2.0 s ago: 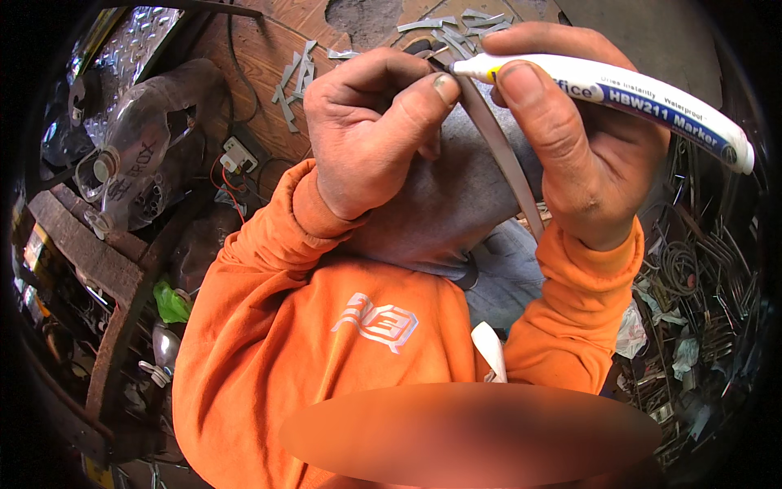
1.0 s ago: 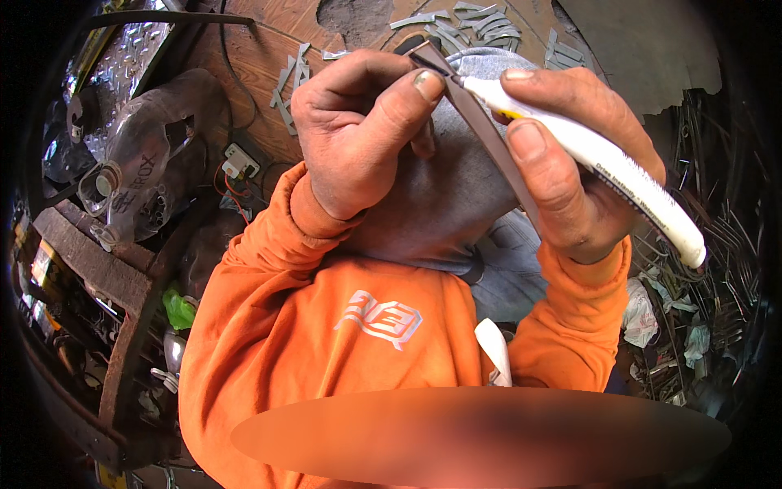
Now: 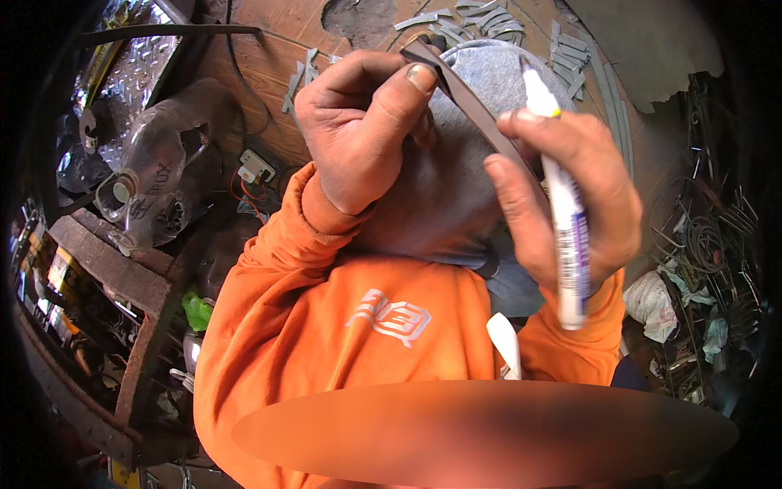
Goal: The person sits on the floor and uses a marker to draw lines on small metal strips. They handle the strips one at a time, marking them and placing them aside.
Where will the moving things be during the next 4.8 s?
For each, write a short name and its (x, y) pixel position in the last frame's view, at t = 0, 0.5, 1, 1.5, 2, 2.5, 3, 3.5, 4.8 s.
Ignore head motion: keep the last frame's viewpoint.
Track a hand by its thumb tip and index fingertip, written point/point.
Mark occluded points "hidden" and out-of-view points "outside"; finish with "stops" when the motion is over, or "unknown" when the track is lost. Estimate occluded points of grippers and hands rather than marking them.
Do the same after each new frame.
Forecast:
white permanent marker: (562, 196) (532, 189) (554, 198) (563, 202) (590, 202) (636, 158) (618, 131) (615, 133) (622, 125)
long gray metal strip: (495, 134) (487, 120) (507, 137) (504, 131) (514, 148) (521, 156) stops
left hand: (421, 73)/(428, 83) (456, 98)/(450, 107) (477, 111)/(475, 116) (483, 111)/(475, 119) (479, 112)/(475, 115) (453, 105)/(453, 109) (486, 112)/(485, 115) (477, 116)/(480, 112) (453, 108)/(454, 105)
right hand: (501, 157)/(518, 113) (480, 152)/(513, 120) (495, 150)/(548, 125) (501, 153)/(564, 128) (554, 162)/(590, 121) (581, 141)/(592, 79) (554, 124)/(570, 85) (564, 136)/(565, 89) (570, 130)/(567, 97)

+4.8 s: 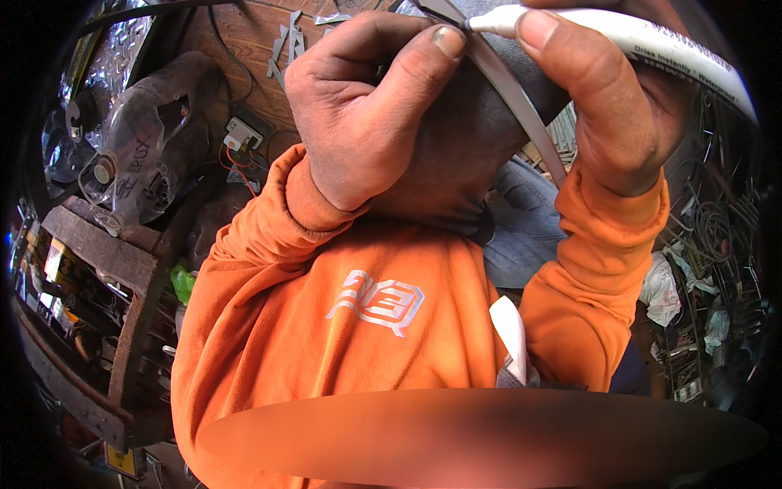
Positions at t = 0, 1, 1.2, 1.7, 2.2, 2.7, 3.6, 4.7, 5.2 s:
white permanent marker: (635, 37) (648, 148) (546, 144) (528, 127) (519, 124) (513, 124) (507, 115) (633, 29) (618, 17)
long gray metal strip: (514, 98) (519, 105) (480, 52) (472, 36) (468, 35) (464, 35) (473, 35) (511, 92) (510, 88)
left hand: (418, 39)/(422, 39) (411, 31)/(419, 31) (441, 41)/(450, 42) (450, 40)/(456, 46) (446, 41)/(453, 46) (440, 34)/(447, 40) (435, 42)/(445, 46) (449, 41)/(449, 43) (401, 45)/(415, 44)
right hand: (561, 37)/(554, 3) (531, 52)/outside (480, 88)/(533, 38) (461, 68)/(500, 29) (453, 69)/(488, 32) (456, 71)/(486, 25) (465, 52)/(518, 43) (512, 18)/outside (525, 24)/outside

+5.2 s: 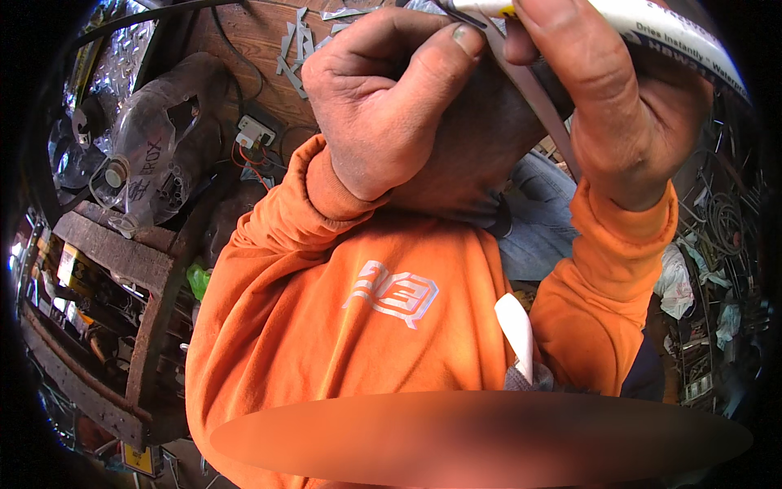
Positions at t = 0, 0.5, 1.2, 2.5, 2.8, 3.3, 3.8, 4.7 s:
white permanent marker: (635, 18) (632, 29) (642, 57) (580, 182) (561, 160) (532, 125) (635, 162) (615, 136)
long gray metal strip: (525, 83) (526, 85) (537, 97) (509, 68) (489, 60) (461, 23) (488, 65) (489, 72)
small metal template piece: hidden hidden hidden hidden hidden hidden (563, 29) (591, 59)
left hand: (415, 41)/(428, 40) (411, 37)/(422, 32) (440, 42)/(442, 46) (428, 6)/(439, 22) (436, 20)/(449, 48) (456, 37)/(458, 47) (449, 48)/(450, 31) (442, 49)/(431, 32)
right hand: (544, 24)/outside (550, 17)/outside (567, 32)/(552, 6) (537, 121)/(578, 112) (514, 102)/(549, 78) (477, 64)/(492, 25) (552, 53)/(649, 36) (598, 84)/(624, 73)

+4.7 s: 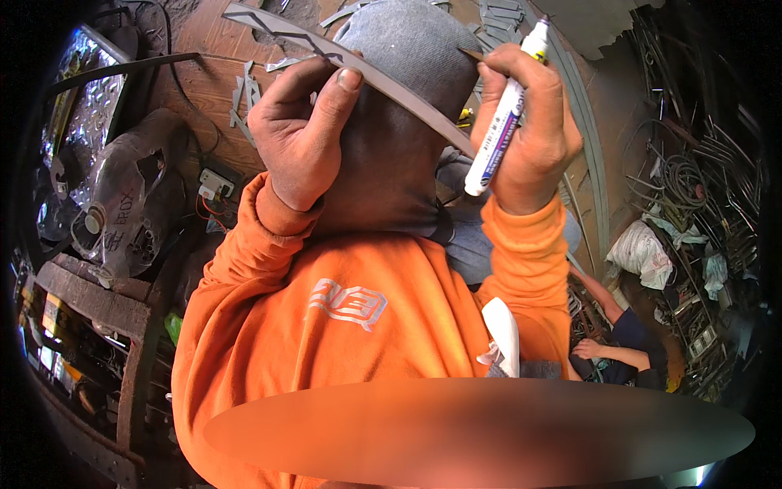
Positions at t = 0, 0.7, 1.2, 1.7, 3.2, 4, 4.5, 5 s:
white permanent marker: (507, 110) (426, 119) (430, 123) (426, 120) (419, 125) (430, 125) (403, 129) (409, 130)
long gray metal strip: (391, 89) (356, 64) (365, 63) (367, 64) (369, 61) (374, 80) (377, 73) (380, 66)
small metal template piece: (470, 54) (348, 66) hidden hidden hidden hidden hidden hidden
left hand: (349, 79)/(343, 67) (343, 78)/(350, 68) (354, 74)/(359, 73) (360, 73)/(360, 72) (352, 85)/(359, 83) (351, 67)/(358, 75) (354, 67)/(363, 74) (360, 69)/(365, 77)
right hand: (487, 73)/(495, 53) (372, 76)/(403, 45) (376, 72)/(404, 22) (375, 80)/(397, 45) (364, 87)/(386, 47) (375, 83)/(394, 47) (368, 67)/(388, 48) (366, 70)/(390, 52)

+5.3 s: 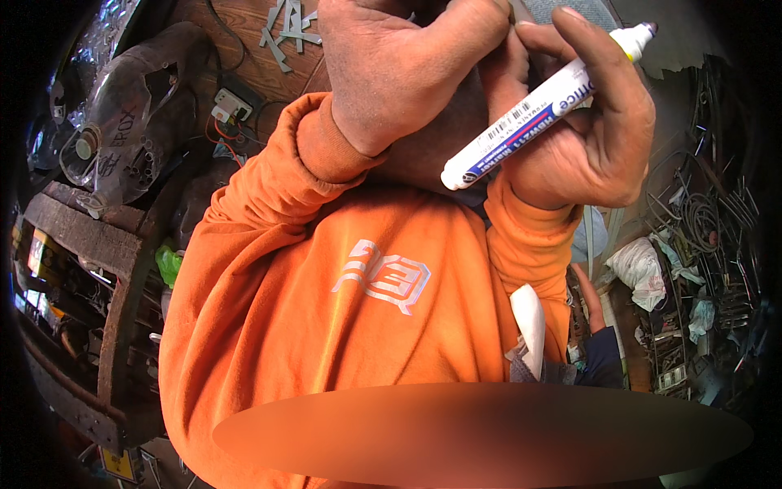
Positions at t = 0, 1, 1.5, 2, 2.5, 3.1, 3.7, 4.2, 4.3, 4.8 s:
white permanent marker: (550, 105) (679, 38) (670, 34) (670, 44) (670, 61) (672, 94) (549, 108) (581, 143) (567, 118) (569, 117)
long gray metal strip: (519, 12) (541, 65) (540, 66) (543, 74) (545, 78) (548, 82) (545, 65) (542, 49) (520, 29) (526, 24)
left hand: (483, 8)/(484, 19) (478, 9)/(473, 20) (478, 9)/(473, 20) (473, 8)/(470, 19) (468, 5)/(470, 14) (469, 6)/(472, 15) outside/(467, 2) outside outside (489, 27)/(479, 17)
right hand: (509, 15)/(575, 9) (586, 9)/outside (596, 12)/outside (607, 32)/(590, 1) (596, 38)/(591, 8) (584, 62)/(587, 46) (540, 24)/(571, 1) (551, 73)/(588, 64) (545, 57)/(582, 44) (541, 47)/(582, 39)

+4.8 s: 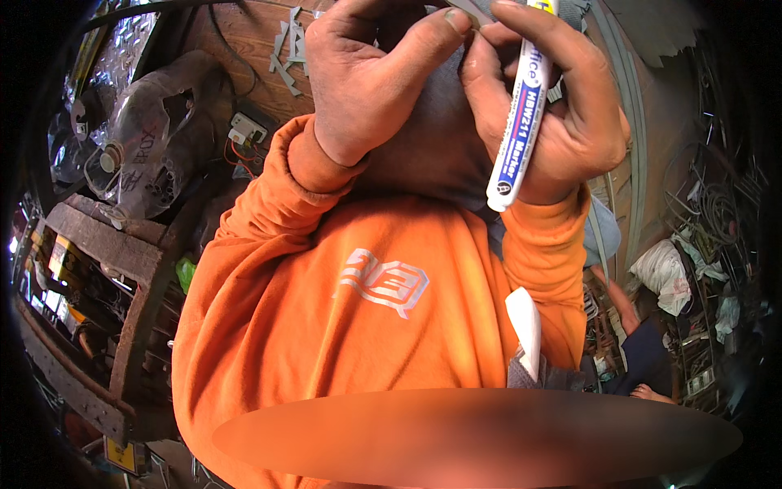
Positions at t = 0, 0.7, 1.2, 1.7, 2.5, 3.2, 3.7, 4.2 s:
white permanent marker: (529, 92) (535, 96) (536, 100) (549, 109) (636, 4) (523, 98) (520, 95) (671, 65)
long gray metal strip: (477, 15) (480, 18) (483, 19) (487, 24) (516, 63) (502, 41) (488, 24) (523, 68)
left hand: (449, 26)/(440, 19) (458, 28)/(450, 25) (455, 26)/(449, 21) (459, 24)/(449, 23) (461, 20)/(444, 25) (456, 9)/(447, 16) (458, 19)/(446, 22) (460, 21)/(446, 26)
right hand: (494, 33)/(516, 10) (483, 8)/outside (484, 45)/(518, 29) (507, 35)/(557, 13) outside (490, 22)/outside (493, 19)/(515, 2) outside

